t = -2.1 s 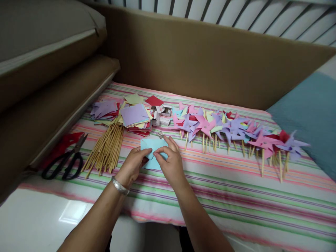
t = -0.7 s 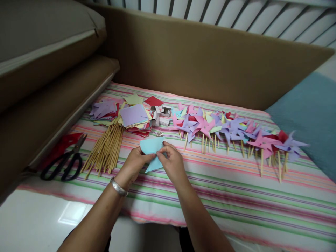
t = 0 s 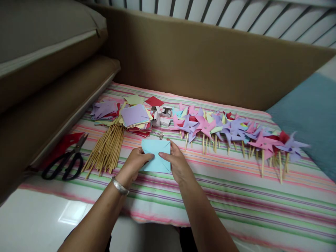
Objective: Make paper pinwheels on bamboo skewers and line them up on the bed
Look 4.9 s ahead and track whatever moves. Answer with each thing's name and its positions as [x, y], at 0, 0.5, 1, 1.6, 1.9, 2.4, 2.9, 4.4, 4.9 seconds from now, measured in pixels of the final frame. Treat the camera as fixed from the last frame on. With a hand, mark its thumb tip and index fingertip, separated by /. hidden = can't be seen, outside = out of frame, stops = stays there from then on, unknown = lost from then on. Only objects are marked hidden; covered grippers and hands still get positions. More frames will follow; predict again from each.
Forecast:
light blue pinwheel paper: [156, 155] [157, 152] [144, 147] [152, 149] [153, 149] [154, 150] [155, 149] [158, 152] [145, 147]
left hand: [156, 155]/[156, 152] [155, 153]/[155, 151] [144, 146]/[142, 146] [151, 154]/[150, 154] [153, 156]/[151, 156] [154, 157]/[152, 157] [155, 157]/[153, 157] [158, 151]/[157, 150] [144, 146]/[143, 145]
right hand: [160, 152]/[166, 138] [160, 150]/[165, 140] [152, 163]/[146, 153] [155, 156]/[154, 157] [156, 156]/[156, 157] [156, 157]/[156, 157] [157, 157]/[157, 158] [162, 150]/[166, 141] [156, 160]/[150, 155]

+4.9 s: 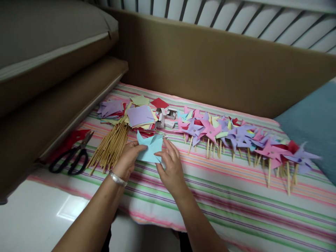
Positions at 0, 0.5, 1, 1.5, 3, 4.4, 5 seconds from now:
light blue pinwheel paper: [150, 148] [156, 153] [157, 154] [158, 154] [163, 154] [148, 148] [156, 153]
left hand: [149, 147]/[148, 145] [155, 154]/[154, 154] [159, 157]/[156, 157] [160, 157]/[158, 157] [165, 154]/[164, 152] [149, 146]/[148, 145] [158, 154]/[159, 151]
right hand: [160, 161]/[154, 155] [160, 157]/[159, 158] [161, 158]/[159, 159] [162, 158]/[160, 159] [165, 153]/[170, 143] [161, 158]/[156, 157] [161, 158]/[160, 158]

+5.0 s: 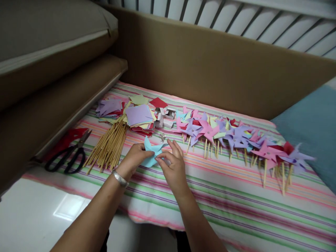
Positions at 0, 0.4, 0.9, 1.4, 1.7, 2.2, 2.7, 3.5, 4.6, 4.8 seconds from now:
light blue pinwheel paper: [154, 152] [154, 154] [155, 154] [156, 152] [150, 145] [139, 136] [139, 138] [147, 136] [154, 145] [155, 145]
left hand: [156, 153]/[157, 151] [158, 154]/[159, 153] [159, 155]/[160, 154] [159, 154]/[158, 154] [150, 145]/[147, 146] [140, 136]/[137, 137] [139, 138]/[138, 140] [149, 135]/[146, 136] [155, 145]/[153, 143] [158, 145]/[156, 143]
right hand: [159, 157]/[157, 158] [160, 156]/[158, 157] [160, 156]/[159, 157] [163, 154]/[161, 154] [176, 147]/[173, 145] [166, 144]/[162, 141] [164, 144]/[160, 141] [170, 150]/[165, 149] [167, 150]/[164, 150] [164, 150]/[162, 150]

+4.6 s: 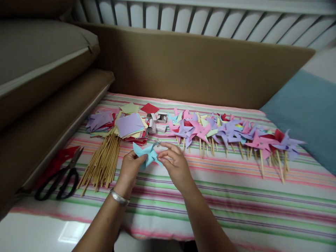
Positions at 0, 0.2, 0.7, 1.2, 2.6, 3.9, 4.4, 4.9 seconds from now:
light blue pinwheel paper: [148, 155] [148, 155] [153, 157] [152, 157] [153, 158] [154, 158] [152, 156] [149, 157]
left hand: [148, 154]/[147, 152] [151, 154]/[150, 152] [155, 155]/[155, 153] [155, 156]/[156, 153] [157, 158]/[157, 155] [156, 158]/[156, 156] [156, 157]/[155, 155] [150, 157]/[149, 156]
right hand: [160, 158]/[157, 158] [158, 159]/[155, 159] [157, 158]/[155, 158] [157, 159]/[154, 158] [156, 158]/[157, 158] [157, 157]/[158, 158] [157, 159]/[157, 156] [161, 153]/[164, 151]

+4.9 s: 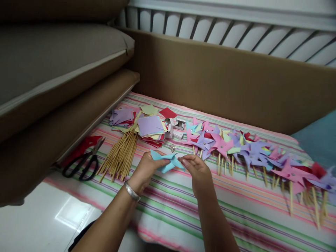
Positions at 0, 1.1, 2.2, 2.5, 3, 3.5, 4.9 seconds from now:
light blue pinwheel paper: [170, 160] [109, 135] [172, 160] [183, 175] [189, 176] stops
left hand: [172, 161]/[170, 159] [112, 137]/[110, 137] [174, 160]/[172, 158] [186, 174]/[184, 171] [187, 170]/[190, 170] [185, 167]/[187, 167] [186, 167]/[184, 168]
right hand: [182, 159]/[184, 158] [130, 155]/[135, 159] [173, 171]/[169, 169] [192, 165]/[185, 163] [192, 167]/[188, 167] stops

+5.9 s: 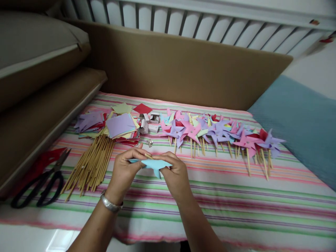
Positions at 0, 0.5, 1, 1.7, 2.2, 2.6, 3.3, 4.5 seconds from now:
light blue pinwheel paper: [153, 165] [154, 165] [159, 170] [195, 171] [232, 137] [233, 135] [231, 139] [231, 139]
bamboo skewer: [150, 157] hidden hidden [206, 191] [231, 157] [229, 152] [227, 155] [227, 155]
left hand: [150, 160]/[147, 162] [148, 160]/[147, 162] [155, 165]/[151, 165] [166, 182]/[155, 158] [140, 190]/[139, 182] unknown
right hand: [159, 164]/[151, 158] [159, 163]/[151, 157] [165, 167]/[158, 161] [210, 199]/[207, 199] [229, 161]/[227, 159] [227, 156]/[225, 155] unknown

